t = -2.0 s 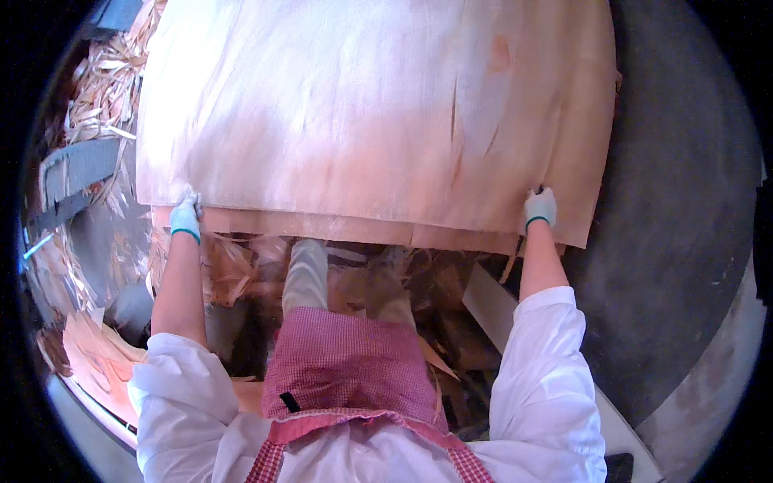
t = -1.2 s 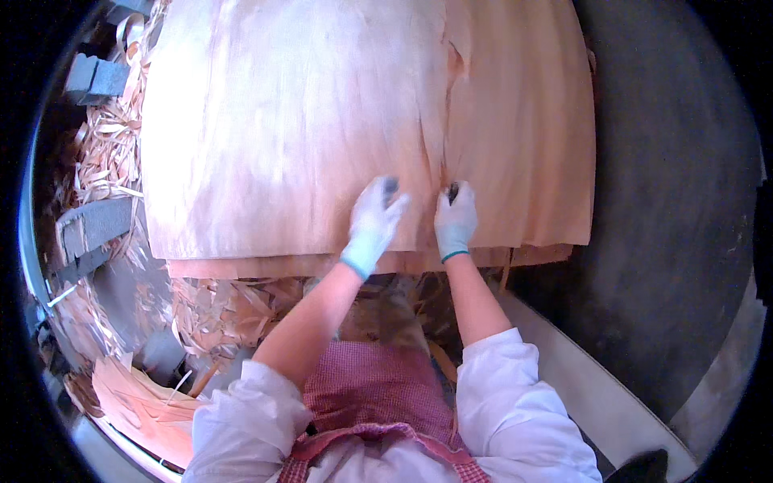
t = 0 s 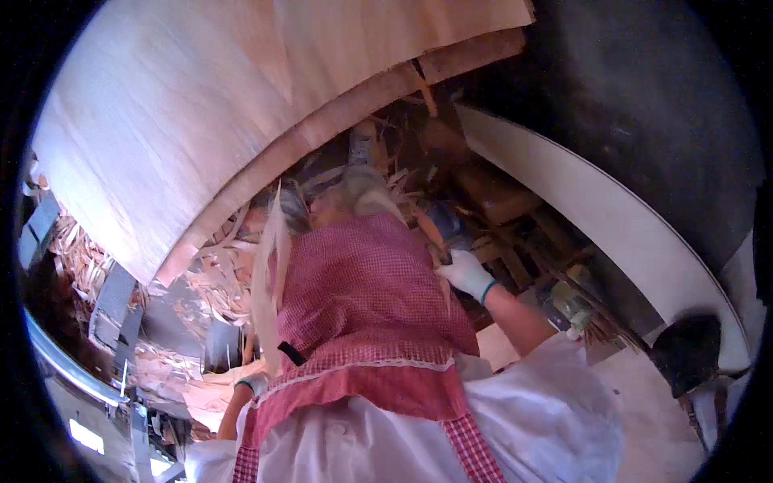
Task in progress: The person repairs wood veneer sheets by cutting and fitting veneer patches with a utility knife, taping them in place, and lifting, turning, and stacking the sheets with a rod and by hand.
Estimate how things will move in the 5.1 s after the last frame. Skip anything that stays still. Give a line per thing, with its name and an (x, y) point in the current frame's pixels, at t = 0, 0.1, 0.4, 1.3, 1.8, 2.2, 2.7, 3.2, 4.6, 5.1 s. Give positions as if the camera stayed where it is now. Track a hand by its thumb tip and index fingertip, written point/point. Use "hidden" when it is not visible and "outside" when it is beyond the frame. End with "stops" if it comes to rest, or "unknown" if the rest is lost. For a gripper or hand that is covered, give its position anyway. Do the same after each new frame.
dark utility knife: (446, 257) (440, 254) (490, 174) hidden hidden (155, 325) (170, 384) (162, 376) hidden hidden
long bamboo rod: (426, 94) (426, 94) (426, 94) (510, 53) hidden hidden hidden hidden (126, 383) (92, 363)
long pale slit veneer scrap: (268, 272) (262, 268) (262, 228) (262, 228) (262, 228) hidden hidden hidden hidden hidden
left hand: (259, 369)/(248, 349) (268, 371)/(258, 349) (224, 281)/(219, 272) (228, 187)/(204, 172) (222, 186)/(202, 177) (36, 230)/(56, 206) (109, 365)/(114, 353) (168, 374)/(171, 367) (209, 448)/(209, 447) (221, 433)/(222, 433)
right hand: (435, 264)/(442, 256) (434, 267)/(441, 253) (487, 171)/(498, 167) (515, 94)/(531, 98) outside (147, 339)/(140, 304) (165, 390)/(179, 377) (160, 381)/(168, 370) (118, 386)/(121, 385) (120, 402)/(123, 396)

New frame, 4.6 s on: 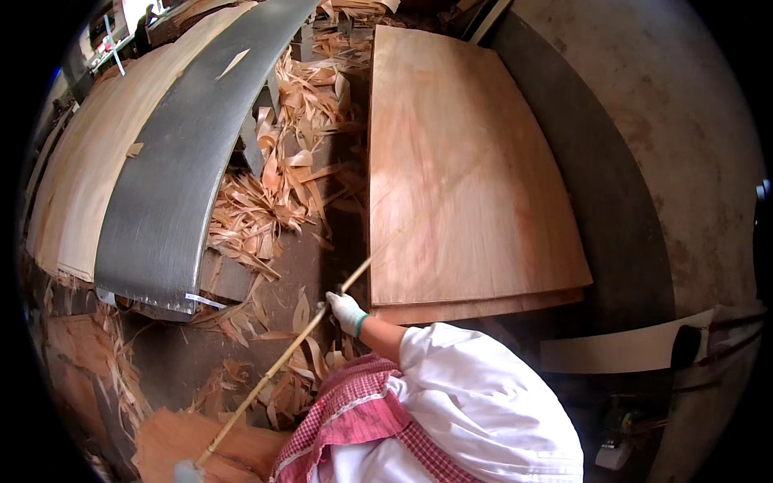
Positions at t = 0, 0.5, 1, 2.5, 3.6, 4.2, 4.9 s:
long bamboo rod: (332, 303) (335, 249) (344, 274) (323, 209) (278, 358) (133, 386) (59, 257)
large pale veneer sheet with triangular hole: (109, 139) (109, 139) (109, 139) (109, 139) (109, 139) (109, 139) (110, 183)
left hand: (198, 470)/(196, 468) (244, 478)/(243, 479) (242, 471)/(240, 471) (312, 452)/(308, 449) (251, 406)/(243, 404) outside (64, 345)/(66, 352)
right hand: (325, 290)/(319, 296) (308, 293)/(308, 299) (321, 300)/(320, 304) (311, 244)/(312, 250) (332, 242)/(330, 253) (136, 203)/(137, 210) (91, 261)/(96, 263)

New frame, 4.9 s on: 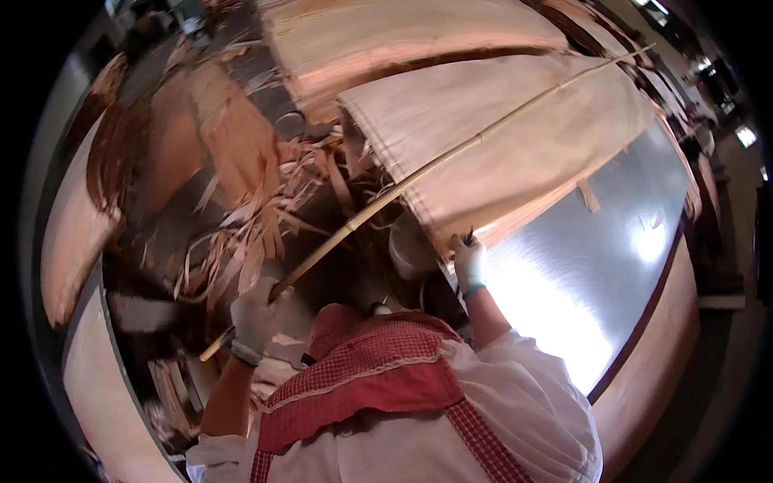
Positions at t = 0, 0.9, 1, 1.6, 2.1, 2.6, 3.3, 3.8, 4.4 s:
dark utility knife: (469, 238) (485, 257) (483, 260) (483, 272) (477, 272) (461, 248) (474, 228) (386, 106) hidden
long bamboo rod: (429, 167) (459, 130) (461, 129) (465, 123) (465, 122) (469, 119) (482, 103) (361, 180) (376, 161)
large pale veneer sheet with triangular hole: (507, 139) (473, 135) (473, 136) (476, 140) (475, 139) (478, 133) (494, 117) (510, 115) (503, 94)
left hand: (289, 290)/(276, 293) (399, 173)/(391, 180) (400, 171)/(394, 179) (400, 164)/(396, 174) (401, 159)/(404, 169) (405, 160)/(404, 171) (385, 154)/(380, 161) (336, 199)/(332, 204) (376, 170)/(370, 179)
right hand: (455, 233)/(455, 238) (477, 258)/(481, 262) (476, 258)/(480, 263) (473, 258)/(475, 266) (468, 259)/(470, 266) (447, 247)/(465, 250) (469, 217)/(467, 223) (385, 106)/(389, 109) (441, 126)/(445, 134)

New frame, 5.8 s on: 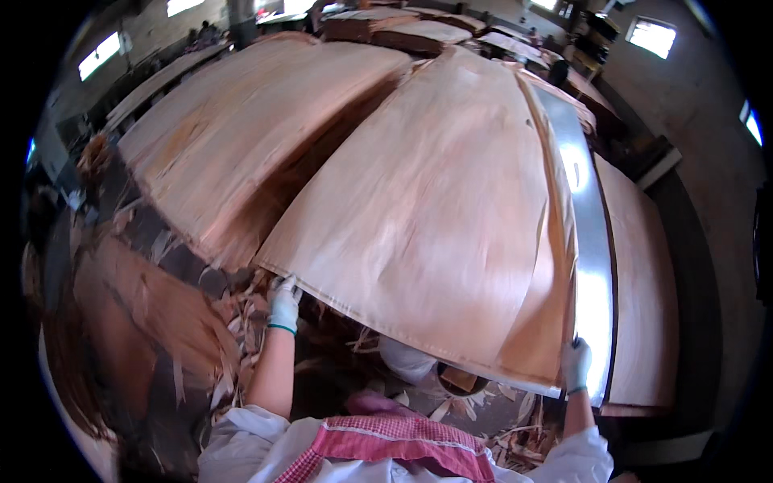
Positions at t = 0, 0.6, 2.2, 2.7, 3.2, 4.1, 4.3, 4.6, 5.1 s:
dark utility knife: hidden hidden (527, 368) (644, 358) (609, 448) outside outside hidden hidden
long bamboo rod: (563, 223) (580, 239) (547, 251) (504, 191) stops
large pale veneer sheet with triangular hole: (429, 211) (470, 208) (555, 168) stops
left hand: (292, 280)/(286, 278) (347, 293)/(343, 292) (537, 319)/(533, 324) (526, 311)/(532, 299) outside outside outside outside outside
right hand: (566, 346)/(567, 351) (575, 355)/(577, 359) (526, 366)/(522, 366) (639, 352)/(635, 355) (603, 442)/(601, 444) outside outside outside unknown

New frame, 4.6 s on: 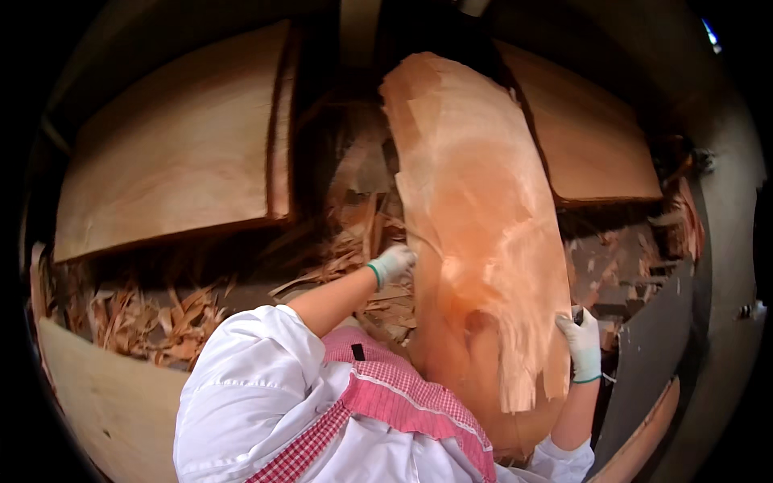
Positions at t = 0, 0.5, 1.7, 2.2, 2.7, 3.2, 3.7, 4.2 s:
dark utility knife: (577, 315) (617, 459) hidden (70, 214) (49, 310) (61, 341) (73, 374) (87, 381)
reddish veneer piece with ragged knot hole: (483, 242) (517, 270) (80, 305) (92, 354) (95, 355) (117, 368) (114, 355) (122, 357)
left hand: (419, 255)/(419, 255) (463, 166)/(461, 174) (110, 406)/(109, 420) (132, 417)/(143, 430) (144, 385)/(147, 385) (159, 357)/(162, 361) (139, 321)/(140, 322) (106, 376)/(111, 388)
right hand: (561, 321)/(565, 320) (604, 464)/(605, 460) (157, 106)/(157, 106) (69, 214)/(70, 213) (50, 312)/(49, 312) (61, 340)/(61, 343) (74, 372)/(74, 375) (85, 379)/(88, 383)

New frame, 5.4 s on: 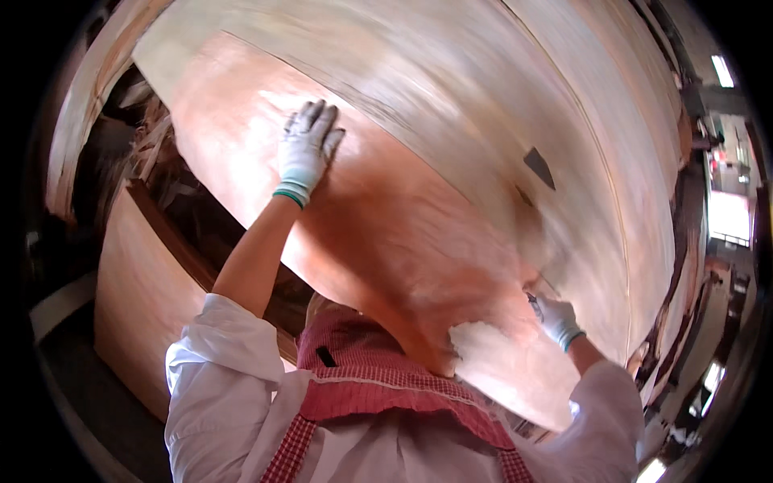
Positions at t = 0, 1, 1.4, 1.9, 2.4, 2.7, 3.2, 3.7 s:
dark utility knife: (534, 304) (548, 263) (537, 275) (580, 380) (583, 417) (644, 390) (670, 331) (565, 257)
reddish veneer piece with ragged knot hole: (362, 211) (362, 211) (361, 217) (366, 250) (378, 279) (425, 273) (520, 254) (511, 228)
left hand: (344, 131)/(334, 108) (339, 135)/(328, 101) (333, 164)/(342, 142) (298, 153)/(317, 127) (245, 158)/(248, 147) (384, 117)/(388, 106) (572, 170)/(570, 170) (526, 164)/(531, 156)
right hand: (526, 294)/(526, 285) (528, 266)/(544, 252) (535, 279)/(543, 273) (574, 377)/(586, 372) (574, 412)/(583, 416) (635, 391)/(639, 390) (670, 333)/(672, 331) (561, 261)/(564, 254)

